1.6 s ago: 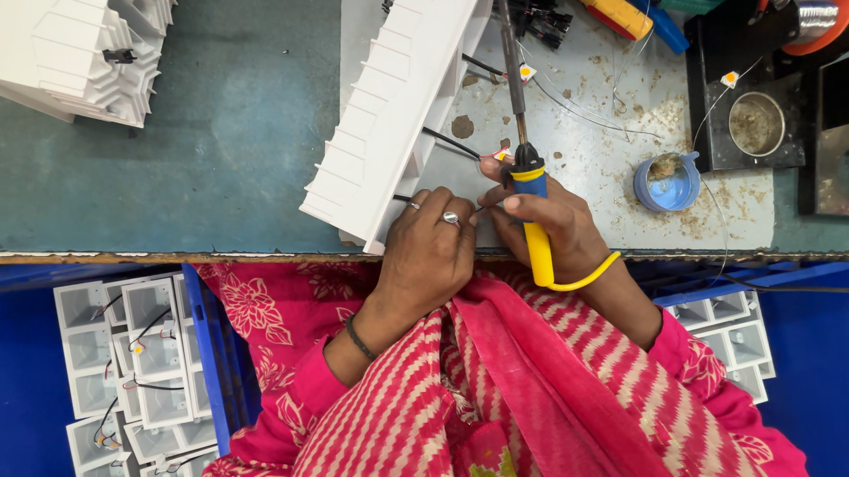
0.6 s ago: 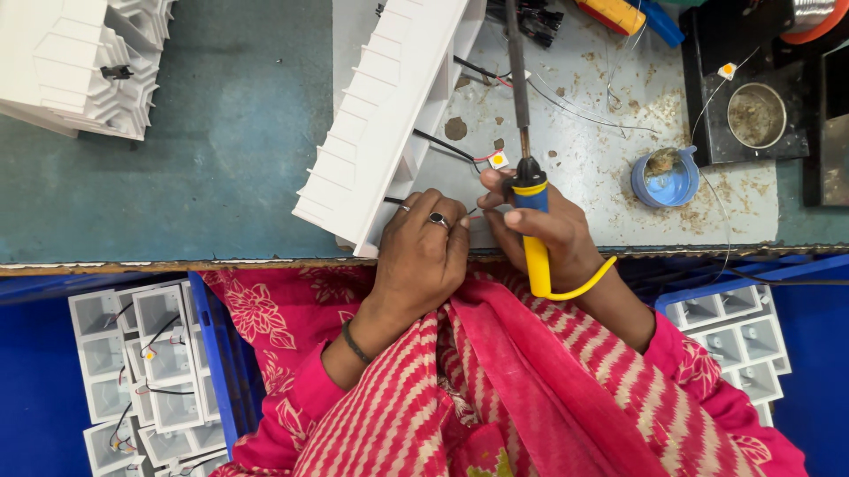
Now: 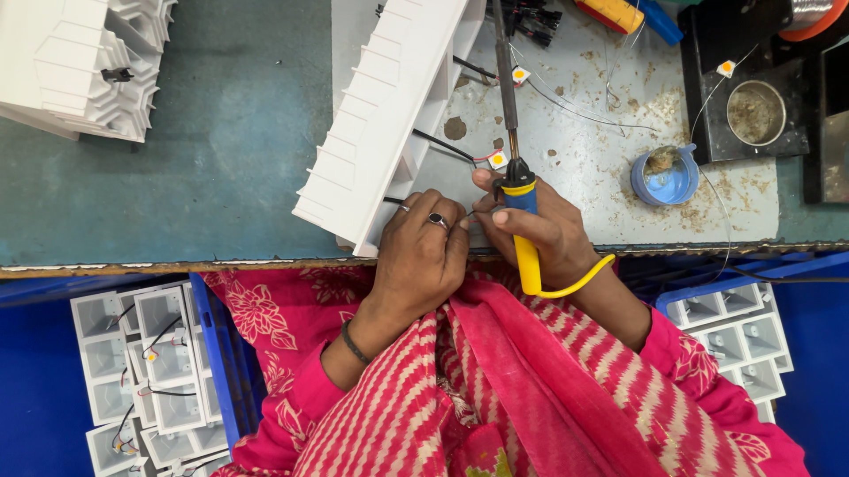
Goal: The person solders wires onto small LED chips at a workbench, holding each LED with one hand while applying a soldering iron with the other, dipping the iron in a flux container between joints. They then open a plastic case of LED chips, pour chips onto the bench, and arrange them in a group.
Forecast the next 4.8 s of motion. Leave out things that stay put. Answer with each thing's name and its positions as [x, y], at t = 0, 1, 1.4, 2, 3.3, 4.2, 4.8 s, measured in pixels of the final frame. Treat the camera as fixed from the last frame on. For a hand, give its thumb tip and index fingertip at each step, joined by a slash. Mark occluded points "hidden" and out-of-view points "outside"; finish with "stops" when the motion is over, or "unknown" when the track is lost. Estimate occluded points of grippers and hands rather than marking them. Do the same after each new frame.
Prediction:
yellow and blue soldering iron: [519, 192] [753, 171] [615, 173] [598, 182] [604, 183] [653, 166] [627, 171]
small blue flux container: [663, 176] [657, 177] [528, 198] [513, 206] [525, 204] [549, 193] [534, 210]
black lead with red and black wires: [397, 201] [407, 203] [415, 196] hidden [411, 192] [416, 196] [417, 198]
left hand: [462, 221]/[458, 218] [471, 216]/[469, 216] stops
right hand: [477, 214]/[503, 211] [604, 198]/[718, 178] [509, 229]/[592, 197] [498, 241]/[573, 210] [513, 239]/[585, 207] [528, 233]/[625, 189] [522, 248]/[613, 196]

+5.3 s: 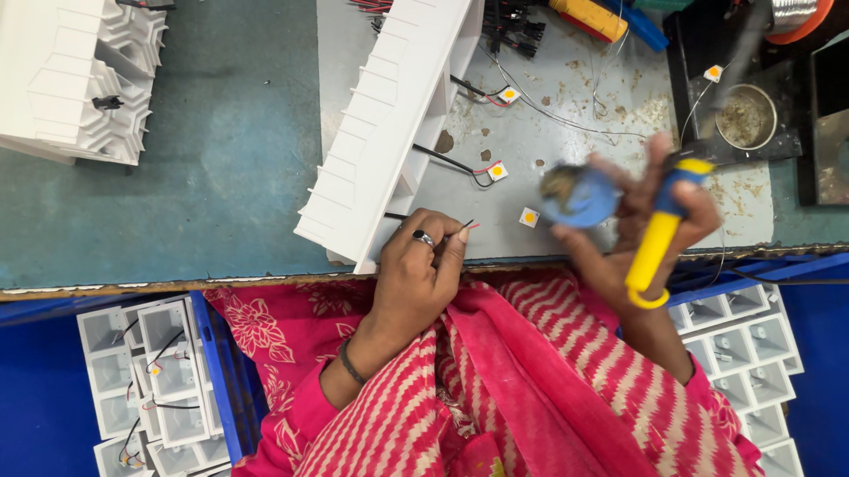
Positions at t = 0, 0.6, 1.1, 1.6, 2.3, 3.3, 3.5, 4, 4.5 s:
yellow and blue soldering iron: [687, 172] [608, 193] [516, 185] [518, 186] [778, 194] [682, 206] [676, 219] [695, 206] [690, 206]
small blue flux container: [577, 196] [631, 177] stops
white LED chip with yellow dot: [529, 217] [529, 217] [457, 222] stops
black lead with red and black wires: [398, 216] [378, 189] [383, 208] stops
left hand: [461, 232]/[457, 233] [447, 216]/[439, 212] [444, 247]/[441, 235] [446, 252]/[445, 228] [442, 256]/[434, 238] [445, 253]/[440, 235] [445, 253]/[440, 233] stops
right hand: [559, 230]/[668, 193] [542, 228]/[595, 211] [471, 227]/[496, 205] [479, 226]/[503, 203] [800, 196]/[806, 190] [696, 197]/[705, 197] [687, 210]/[699, 208] [705, 202]/[716, 200] [700, 205]/[711, 199]

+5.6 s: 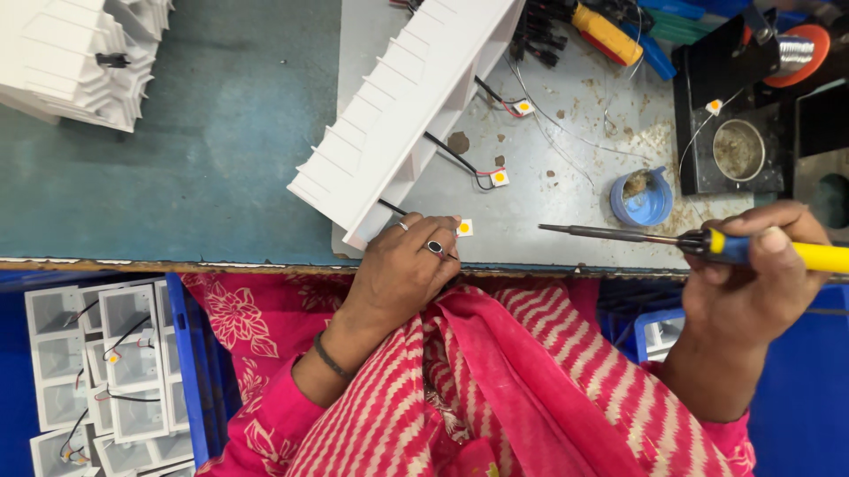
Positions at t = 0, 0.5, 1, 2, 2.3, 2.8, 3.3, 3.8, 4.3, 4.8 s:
yellow and blue soldering iron: [720, 244] [721, 222] [650, 249] [597, 252] [577, 254] [585, 254] [583, 258] [596, 227] [529, 208] [521, 195]
white LED chip with yellow dot: [464, 228] [466, 223] [467, 226] [471, 224] [471, 224] [472, 223] [472, 223] [472, 224] [477, 241] [477, 238]
left hand: [454, 254]/[452, 235] [459, 250]/[457, 228] [458, 254]/[455, 235] [460, 254]/[460, 237] [461, 252]/[463, 234] [461, 251]/[462, 232] [462, 252]/[463, 231] [461, 255]/[456, 240] [465, 241]/[461, 233] [459, 246]/[470, 234]
right hand: [767, 241]/[747, 238] [747, 226]/[727, 219] [673, 257]/[678, 236] [594, 252]/[617, 243] [578, 255]/[600, 242] [584, 257]/[607, 243] [584, 259]/[606, 246] [582, 254]/[593, 239] [498, 242]/[510, 232] [481, 235]/[505, 215]

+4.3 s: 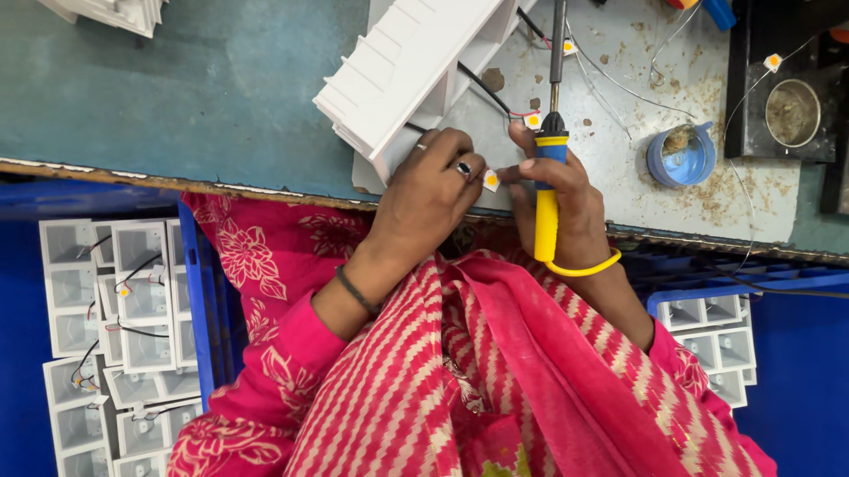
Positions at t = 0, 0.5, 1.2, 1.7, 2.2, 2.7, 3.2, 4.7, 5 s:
yellow and blue soldering iron: [550, 146] [543, 131] [552, 121] [555, 122] [566, 127] [684, 172] [651, 211] [623, 206] [764, 172]
white LED chip with yellow dot: [492, 180] [492, 176] [492, 171] [488, 170] [487, 163] [489, 157] [487, 160] stops
right hand: [513, 185]/[528, 168] [496, 176]/[525, 149] [501, 175]/[535, 142] [499, 173]/[536, 140] [509, 169]/[547, 137] [683, 208]/[704, 169] [670, 211]/[682, 208] [634, 206]/[651, 195] [780, 172]/[779, 168]

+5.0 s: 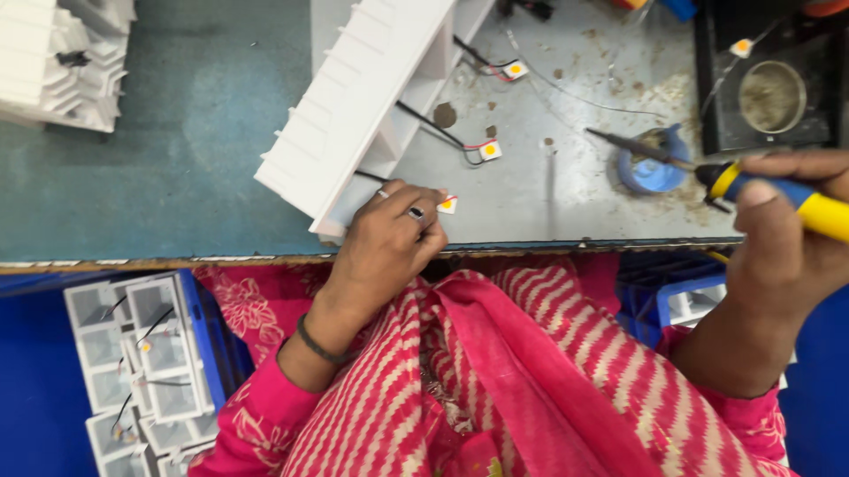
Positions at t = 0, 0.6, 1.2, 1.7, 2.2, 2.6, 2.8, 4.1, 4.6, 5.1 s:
yellow and blue soldering iron: [730, 183] [711, 183] [717, 191] [637, 234] [544, 238] [551, 236] [546, 237] [536, 240] [546, 237] [538, 241]
right hand: [744, 184]/[746, 175] [727, 177]/[735, 175] [734, 191]/[740, 186] [649, 240]/[663, 223] [549, 241]/[558, 224] [556, 243]/[563, 220] [552, 243]/[559, 222] [537, 250]/[546, 229] [549, 245]/[558, 226] [544, 250]/[552, 231]

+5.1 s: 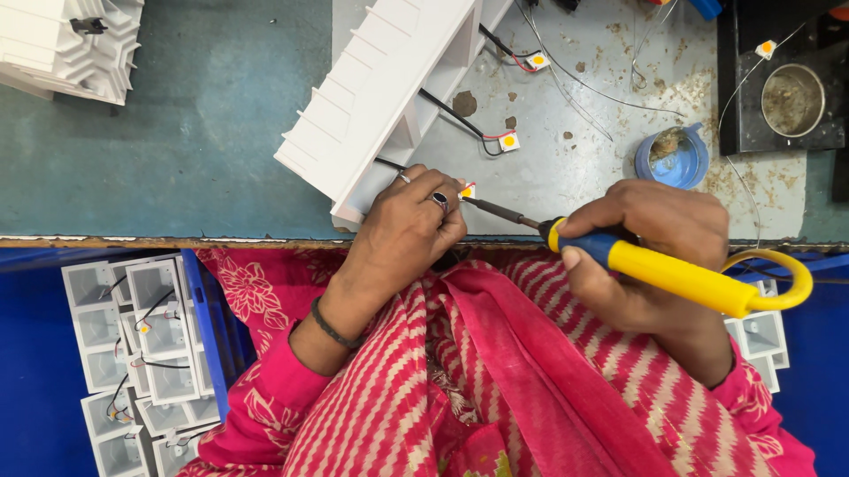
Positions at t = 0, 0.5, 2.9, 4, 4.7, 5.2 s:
yellow and blue soldering iron: [565, 236] [586, 235] hidden hidden hidden hidden
white three-compartment light housing: [394, 80] [394, 80] outside hidden outside outside
white three-compartment light housing: [64, 46] [64, 46] [64, 46] [64, 46] outside outside
left hand: [455, 212]/[454, 200] [455, 213]/[454, 201] outside unknown
right hand: [570, 245]/[580, 226] [594, 238]/[603, 219] unknown

